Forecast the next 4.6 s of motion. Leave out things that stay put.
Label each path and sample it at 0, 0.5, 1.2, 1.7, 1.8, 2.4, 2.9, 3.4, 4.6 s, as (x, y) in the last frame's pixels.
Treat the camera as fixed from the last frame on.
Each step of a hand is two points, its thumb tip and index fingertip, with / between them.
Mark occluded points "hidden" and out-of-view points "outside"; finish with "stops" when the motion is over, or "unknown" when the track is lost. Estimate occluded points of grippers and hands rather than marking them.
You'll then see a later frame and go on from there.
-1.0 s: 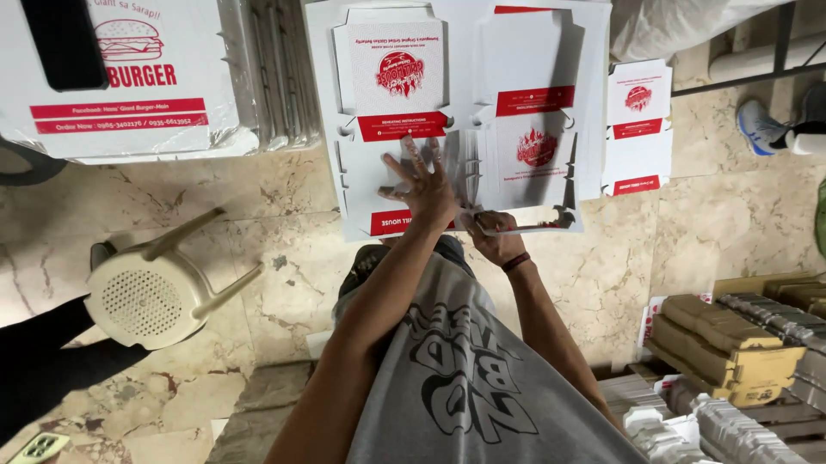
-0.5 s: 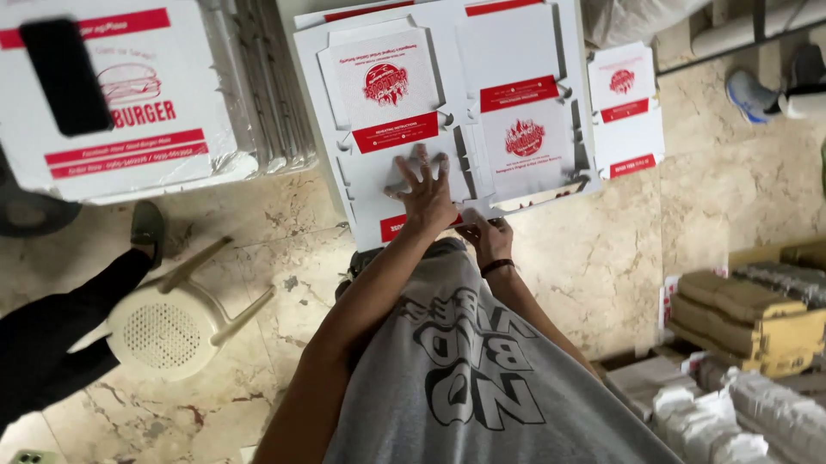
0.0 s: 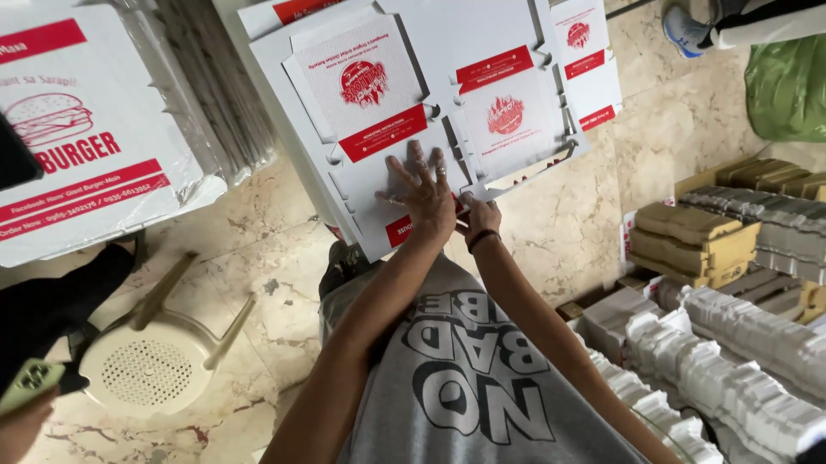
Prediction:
left hand: (452, 199)/(437, 151) (460, 208)/(439, 153) (456, 201)/(434, 147) (453, 210)/(429, 151) (444, 211)/(428, 152) (423, 215)/(437, 174) (406, 218)/(430, 203) (413, 229)/(428, 217) (371, 229)/(419, 211)
right hand: (464, 191)/(474, 196) (486, 200)/(472, 204) (469, 198)/(461, 202) (474, 194)/(466, 215) (469, 198)/(467, 221) (458, 211)/(450, 228) (421, 220)/(426, 244) (392, 243)/(395, 257) (368, 242)/(353, 260)

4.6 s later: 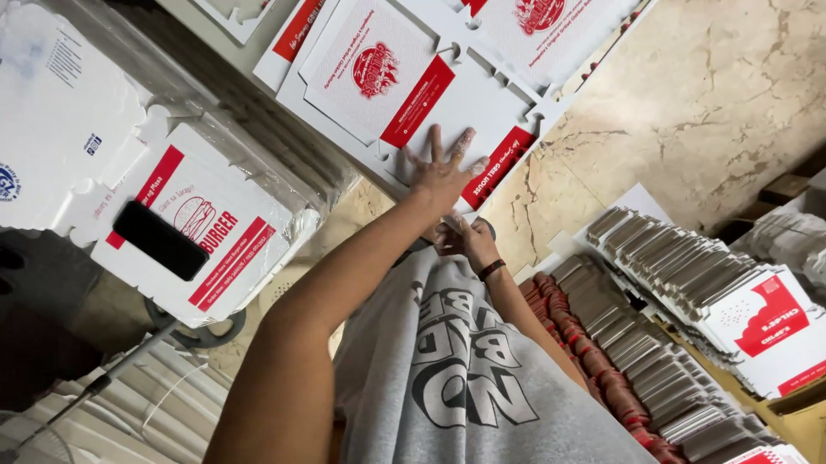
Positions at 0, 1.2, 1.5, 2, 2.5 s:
white die-cut cardboard waste frame: (466, 39) (449, 40) (455, 46) (455, 48) (457, 30)
left hand: (445, 200)/(487, 161) (464, 190)/(480, 133) (470, 195)/(480, 133) (463, 195)/(491, 123) (428, 165)/(411, 118)
right hand: (448, 213)/(442, 236) (459, 211)/(444, 237) (464, 211)/(451, 233) (451, 231)/(459, 262) (476, 237)/(474, 223)

